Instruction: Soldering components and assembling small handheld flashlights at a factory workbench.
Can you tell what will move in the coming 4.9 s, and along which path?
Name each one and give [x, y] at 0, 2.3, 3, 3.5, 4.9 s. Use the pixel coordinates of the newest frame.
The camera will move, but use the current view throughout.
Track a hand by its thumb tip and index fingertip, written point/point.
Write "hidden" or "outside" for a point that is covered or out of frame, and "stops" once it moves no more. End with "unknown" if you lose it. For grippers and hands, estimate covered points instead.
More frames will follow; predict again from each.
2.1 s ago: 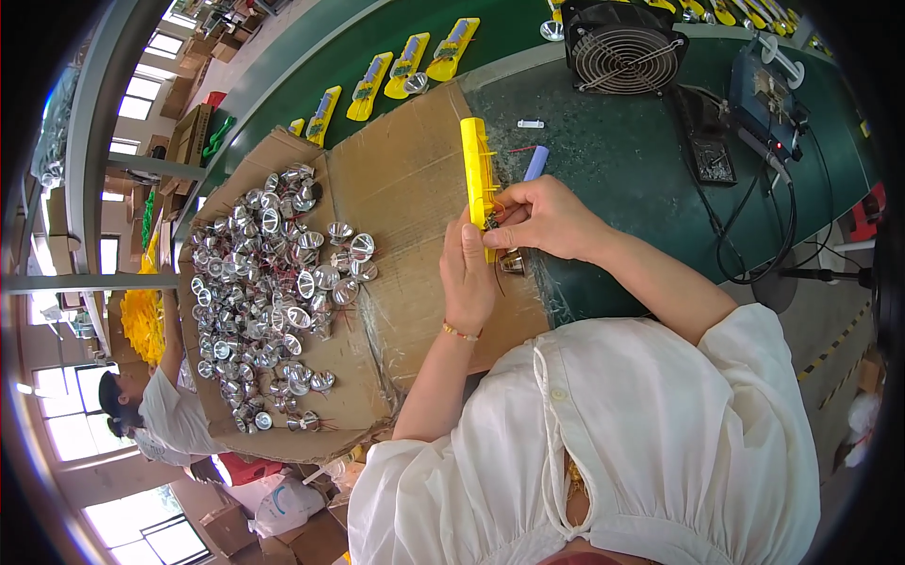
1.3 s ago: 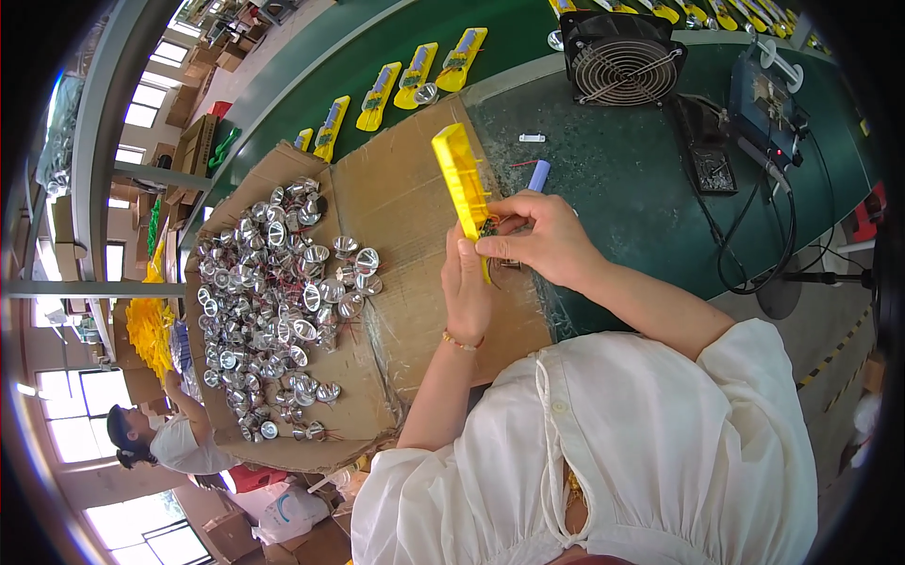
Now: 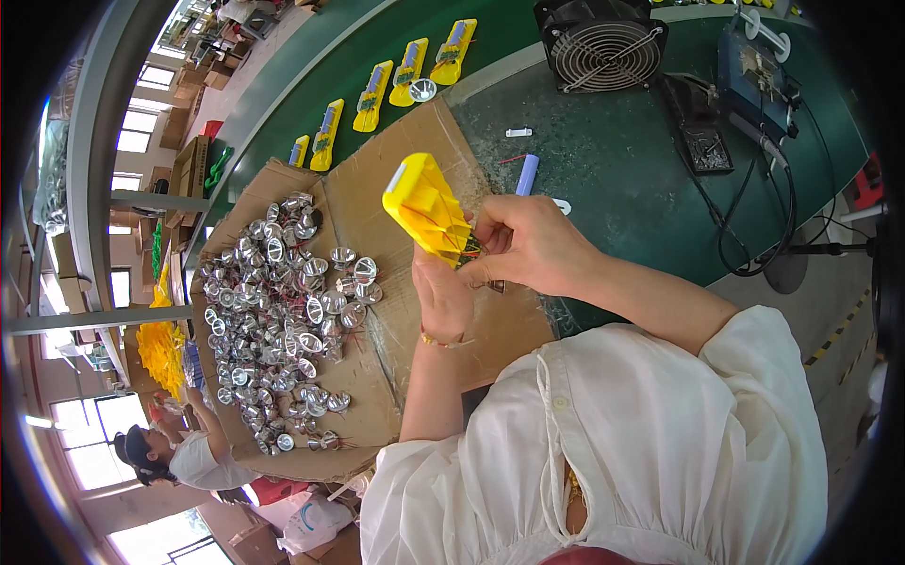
yellow flashlight housing: [436, 219] [464, 224] [465, 224] [470, 221] [451, 204]
green circuit board: [470, 247] [491, 228] hidden hidden [491, 215]
left hand: [413, 258]/[448, 205] [468, 206]/[486, 211] [454, 207]/[482, 208] [457, 204]/[490, 201] [466, 214]/[474, 185]
right hand: [468, 277]/[496, 242] [507, 238]/[506, 220] [504, 235]/[495, 224] [508, 228]/[504, 221] [499, 226]/[508, 219]

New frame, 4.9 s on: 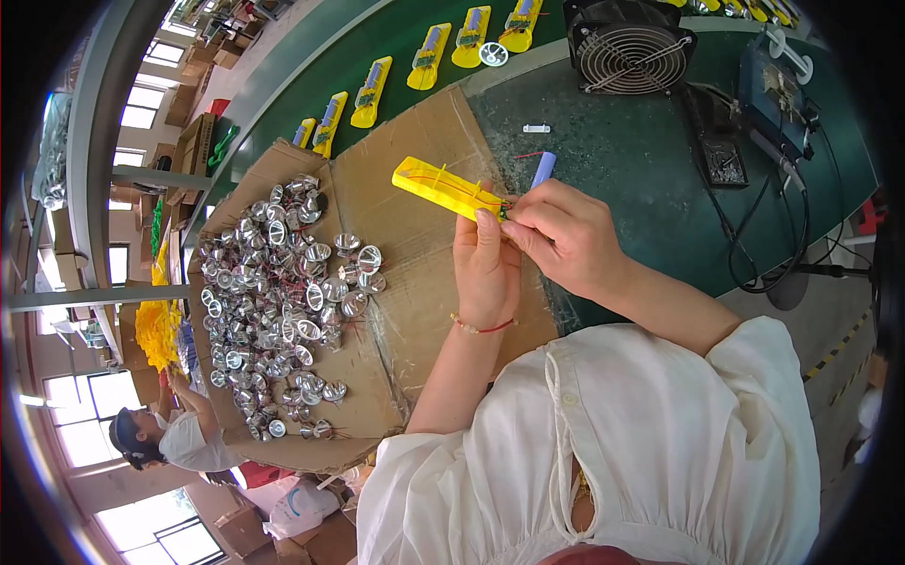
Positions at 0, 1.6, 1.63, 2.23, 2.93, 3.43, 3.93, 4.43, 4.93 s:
yellow flashlight housing: [464, 198] [464, 210] [463, 210] [466, 214] [491, 221] [501, 219] [507, 233] [514, 252] [510, 253]
green circuit board: [505, 212] [489, 240] [488, 242] [492, 250] [509, 251] [522, 252] [517, 268] [513, 282] [505, 279]
white oval switch cover: hidden [541, 230] [536, 234] [509, 239] [510, 248] [502, 250] [494, 260] [497, 265] [489, 269]
left hand: [479, 209]/[487, 180] [494, 250]/[464, 201] [496, 250]/[463, 200] [504, 262]/[459, 199] [515, 258]/[476, 207] [500, 249]/[514, 212] [485, 257]/[488, 242] [499, 265]/[494, 262] [485, 255]/[483, 267]
right hand: [512, 223]/[522, 217] [542, 233]/[547, 224] [537, 239]/[541, 228] [520, 243]/[511, 222] [519, 248]/[523, 243] [528, 271]/[526, 238] [520, 266]/[525, 255] [512, 293]/[518, 268] [520, 293]/[514, 270]

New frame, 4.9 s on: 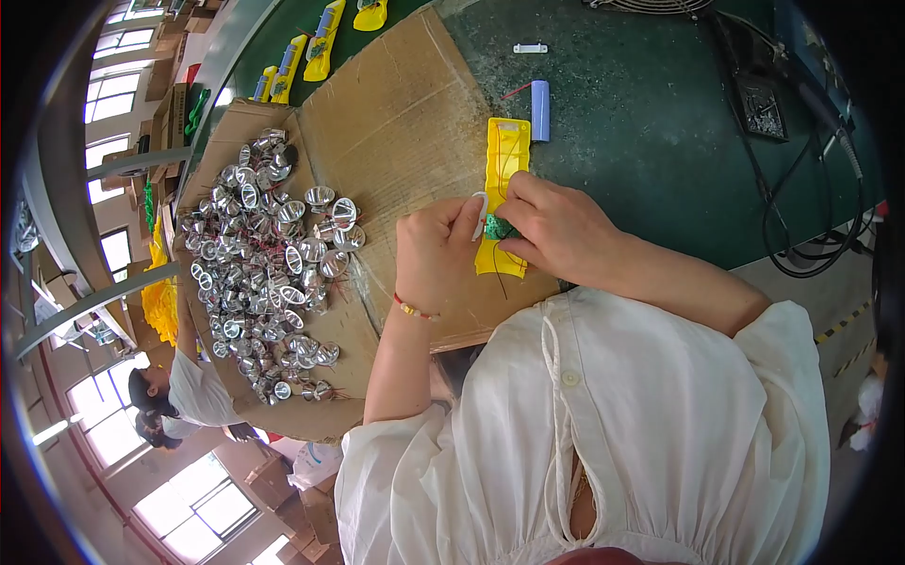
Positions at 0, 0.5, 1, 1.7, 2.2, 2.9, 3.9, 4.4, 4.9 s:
left hand: [474, 201]/[473, 213] [475, 198]/[471, 219] [481, 206]/[474, 219] [474, 203]/[472, 222] [477, 201]/[475, 221] [481, 201]/[475, 210] [481, 200]/[482, 209] [481, 210]/[496, 213] [483, 218]/[499, 206]

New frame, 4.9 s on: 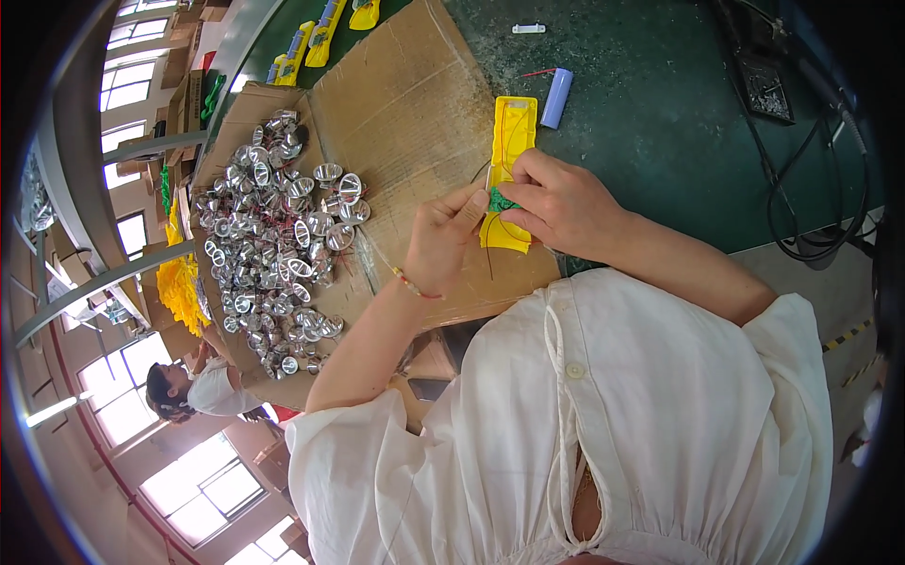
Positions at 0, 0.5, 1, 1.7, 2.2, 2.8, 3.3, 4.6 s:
yellow flashlight housing: [511, 175] [519, 166] [512, 157] [515, 162] [485, 177] [477, 148] [478, 149] [469, 137]
green circuit board: [503, 201] [515, 198] [511, 205] [506, 217] [498, 222] [503, 186] hidden hidden
white oval switch cover: [488, 194] [497, 184] [484, 190] [486, 197] [470, 214] [473, 180] [467, 179] [466, 170]
purple cylindrical battery: [556, 97] [556, 97] [556, 97] [556, 97] [556, 97] [556, 97] [556, 97] [453, 123]
left hand: [483, 193]/[501, 182] [497, 201]/[509, 169] [497, 212]/[490, 170] [466, 206]/[498, 168] [452, 195]/[502, 173] [477, 177]/[473, 137] [482, 166]/[478, 132] [478, 155]/[466, 120]
right hand: [512, 215]/[510, 192] [527, 212]/[519, 187] [532, 227]/[533, 188] [514, 213]/[510, 186] [509, 224]/[513, 205] [465, 144]/[485, 146] [500, 181]/[512, 180] [472, 135]/[484, 124]

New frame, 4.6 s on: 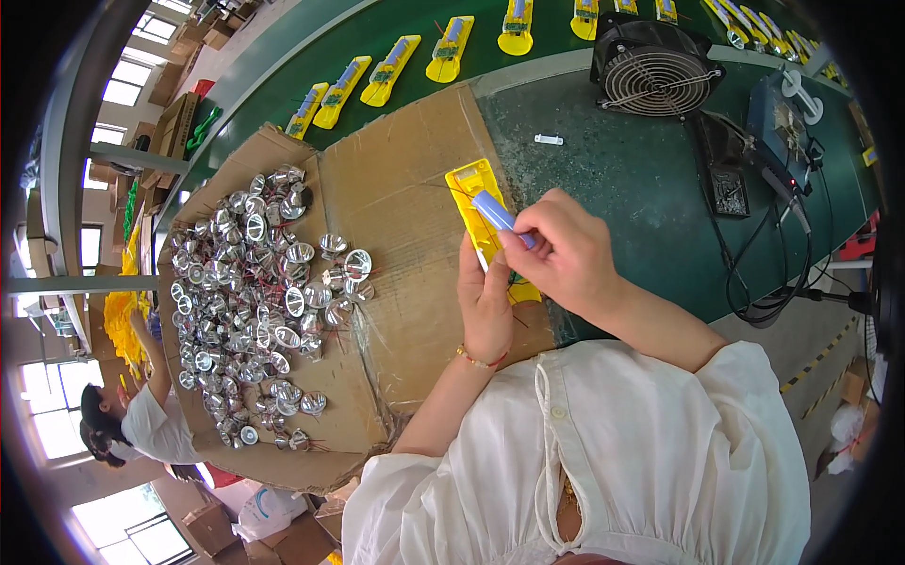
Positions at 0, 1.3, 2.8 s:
yellow flashlight housing: [491, 232] [498, 256] [509, 262]
purple cylindrical battery: [503, 220] [490, 234] [506, 241]
small white rectangular insert: [549, 140] [549, 139] [500, 191]
left hand: [498, 249]/[488, 215] [479, 248]/[504, 243] [516, 261]/[518, 241]
right hand: [509, 232]/[525, 225] [553, 144]/[561, 133] [492, 217]/[482, 191]

